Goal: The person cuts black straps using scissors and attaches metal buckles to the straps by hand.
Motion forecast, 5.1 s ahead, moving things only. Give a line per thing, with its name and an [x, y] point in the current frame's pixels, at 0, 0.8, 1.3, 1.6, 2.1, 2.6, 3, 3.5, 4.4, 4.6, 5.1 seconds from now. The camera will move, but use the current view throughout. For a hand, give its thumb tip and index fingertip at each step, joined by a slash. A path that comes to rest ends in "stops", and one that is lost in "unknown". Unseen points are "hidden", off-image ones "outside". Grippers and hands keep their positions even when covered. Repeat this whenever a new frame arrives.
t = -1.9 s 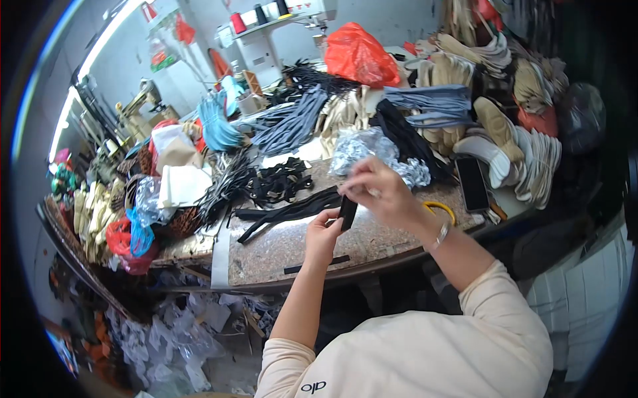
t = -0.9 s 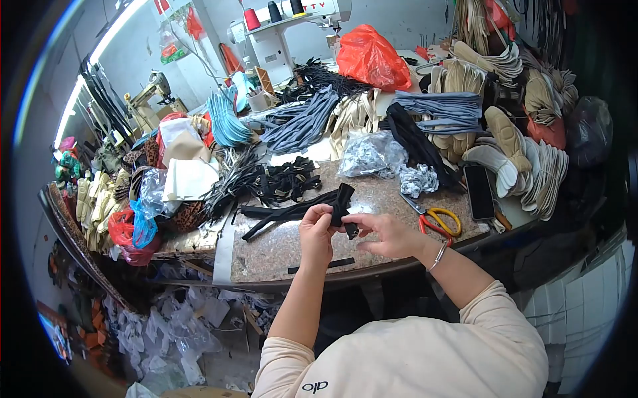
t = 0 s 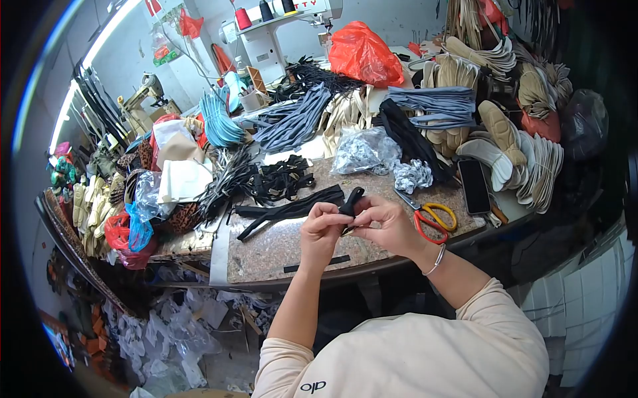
folded black strap with gold buckles: [351, 206] [359, 206] [358, 218] [364, 224] [365, 234] [373, 232] [376, 235] [372, 235] [357, 219] stops
left hand: [344, 223]/[348, 217] [352, 223]/[352, 214] [357, 232]/[353, 228] [361, 237]/[356, 234] [366, 248]/[361, 247] [369, 243]/[363, 242] [368, 245]/[367, 241] [372, 247]/[368, 228] [344, 223]/[342, 215] [345, 226]/[344, 220] [346, 231]/[345, 223]
right hand: [354, 234]/[353, 229] [367, 213]/[367, 201] [371, 223]/[359, 213] [374, 225]/[368, 215] [376, 232]/[374, 226] [381, 222]/[380, 219] [380, 224]/[381, 224] [376, 222]/[378, 220] [367, 225]/[362, 216] [368, 226]/[362, 213] [375, 222]/[365, 204]

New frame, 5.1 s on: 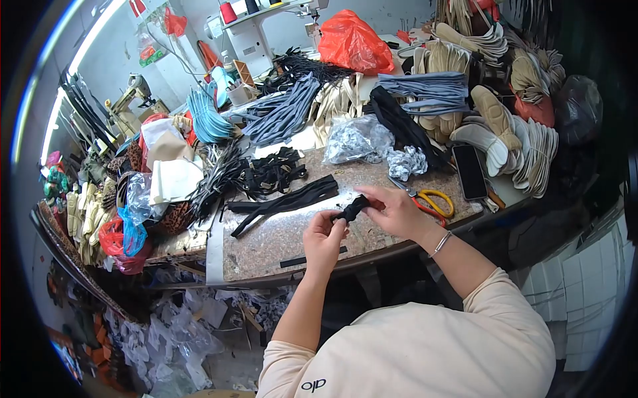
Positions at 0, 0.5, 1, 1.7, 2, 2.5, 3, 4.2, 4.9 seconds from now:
folded black strap with gold buckles: [352, 209] [351, 216] [351, 213] [356, 213] [354, 214] [346, 206] [358, 209] [362, 223] [359, 223]
left hand: [341, 221]/[340, 213] [337, 219]/[337, 210] [341, 224]/[339, 214] [344, 225]/[348, 214] [343, 224]/[342, 214] [336, 221]/[335, 218] [347, 225]/[341, 218] [352, 237]/[347, 230] [355, 238]/[347, 233]
right hand: [371, 211]/[360, 192] [364, 219]/[359, 210] [364, 210]/[363, 203] [368, 210]/[365, 203] [365, 217]/[361, 210] [358, 209]/[353, 196] [350, 217]/[348, 196] [357, 229]/[353, 217] [362, 207]/[363, 208]

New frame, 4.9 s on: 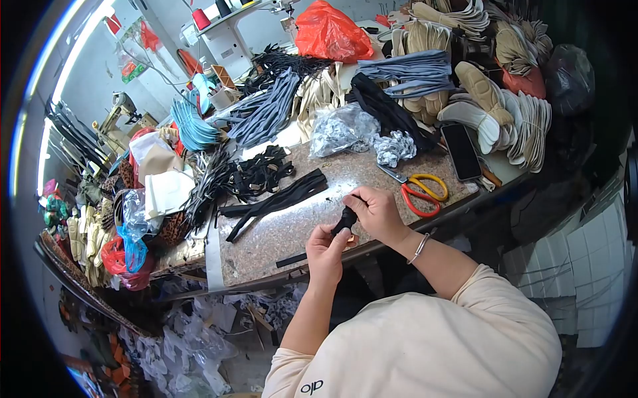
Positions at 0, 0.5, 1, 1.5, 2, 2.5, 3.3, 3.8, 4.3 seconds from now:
left hand: [343, 234]/[335, 230] [334, 223]/[329, 217] [338, 218]/[340, 215] [342, 228]/[339, 220] [338, 231]/[335, 226] [340, 228]/[327, 217] [329, 222]/[329, 221] [322, 217]/[324, 216] [335, 224]/[333, 220]
right hand: [347, 202]/[348, 202] [350, 213]/[347, 206] [359, 206]/[358, 192] [362, 207]/[356, 205] [358, 210]/[354, 203] [348, 223]/[344, 204] [342, 225]/[338, 209] [340, 217]/[340, 209] [338, 214]/[335, 208]

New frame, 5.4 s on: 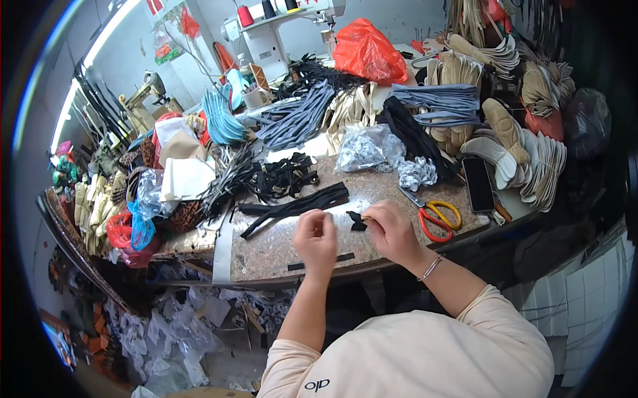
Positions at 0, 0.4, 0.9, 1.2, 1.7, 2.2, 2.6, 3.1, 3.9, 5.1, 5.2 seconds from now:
left hand: [330, 219]/[332, 215] [338, 226]/[345, 226] [337, 222]/[342, 223] [332, 224]/[336, 225] [341, 231]/[344, 228] [347, 227]/[346, 224] [346, 228]/[347, 228] [342, 226]/[341, 225] [357, 224]/[360, 221] [359, 227]/[354, 216] [361, 227]/[354, 214]
right hand: [365, 222]/[365, 216] [373, 219]/[374, 205] [364, 225]/[367, 206] [365, 222]/[371, 205] [361, 230]/[363, 208] [360, 231]/[362, 216] [358, 230]/[356, 208] [365, 217]/[363, 213] [372, 205]/[372, 203] [371, 212]/[369, 213] [374, 209]/[372, 211]

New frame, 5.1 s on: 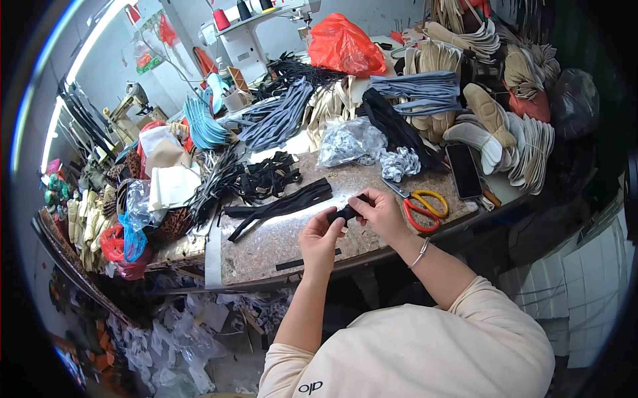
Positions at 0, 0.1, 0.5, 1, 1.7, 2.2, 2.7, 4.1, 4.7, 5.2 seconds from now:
long black fabric strap: hidden hidden hidden hidden hidden hidden hidden [305, 225] [292, 227] [292, 227]
crumpled silvery buckle wrapping: hidden hidden hidden hidden hidden hidden hidden [396, 163] [357, 203] [359, 205]
left hand: [341, 222]/[336, 211] [343, 222]/[336, 210] [335, 217]/[328, 204] [332, 220]/[326, 210] [328, 219]/[328, 218] [327, 220]/[331, 221] [263, 198]/[274, 197] [351, 238]/[353, 229] [353, 211]/[349, 202] [351, 213]/[349, 206]
right hand: [352, 207]/[351, 208] [355, 204]/[354, 206] [355, 205]/[353, 205] [353, 215]/[353, 200] [358, 214]/[360, 198] [359, 218]/[357, 209] [365, 231]/[365, 220] [394, 167]/[397, 164] [364, 207]/[362, 201] [365, 203]/[364, 199]

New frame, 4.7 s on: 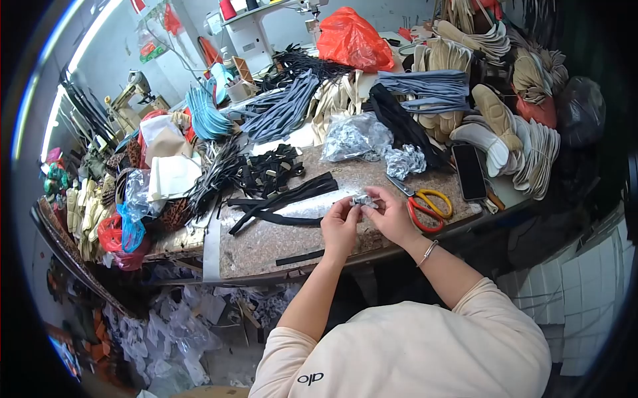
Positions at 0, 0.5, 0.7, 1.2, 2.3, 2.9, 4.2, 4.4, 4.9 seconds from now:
crumpled silvery buckle wrapping: [363, 200] [364, 201] [367, 199] [363, 200] [349, 252] [410, 180] hidden hidden hidden
small gold metal buckle: hidden hidden hidden hidden [346, 228] [297, 220] [346, 240] [351, 254] [355, 263]
left hand: [358, 208]/[354, 199] [355, 209]/[354, 202] [355, 208]/[355, 202] [351, 208]/[350, 201] [341, 230]/[337, 220] [292, 227]/[292, 223] [352, 258]/[348, 246] [355, 265]/[353, 259] [354, 268]/[352, 267]
right hand: [369, 204]/[367, 198] [371, 199]/[369, 195] [376, 194]/[374, 187] [371, 200]/[368, 194] [359, 251]/[353, 251] [405, 189]/[401, 181] [351, 245]/[346, 236] [355, 256]/[347, 249] [357, 265]/[348, 255]

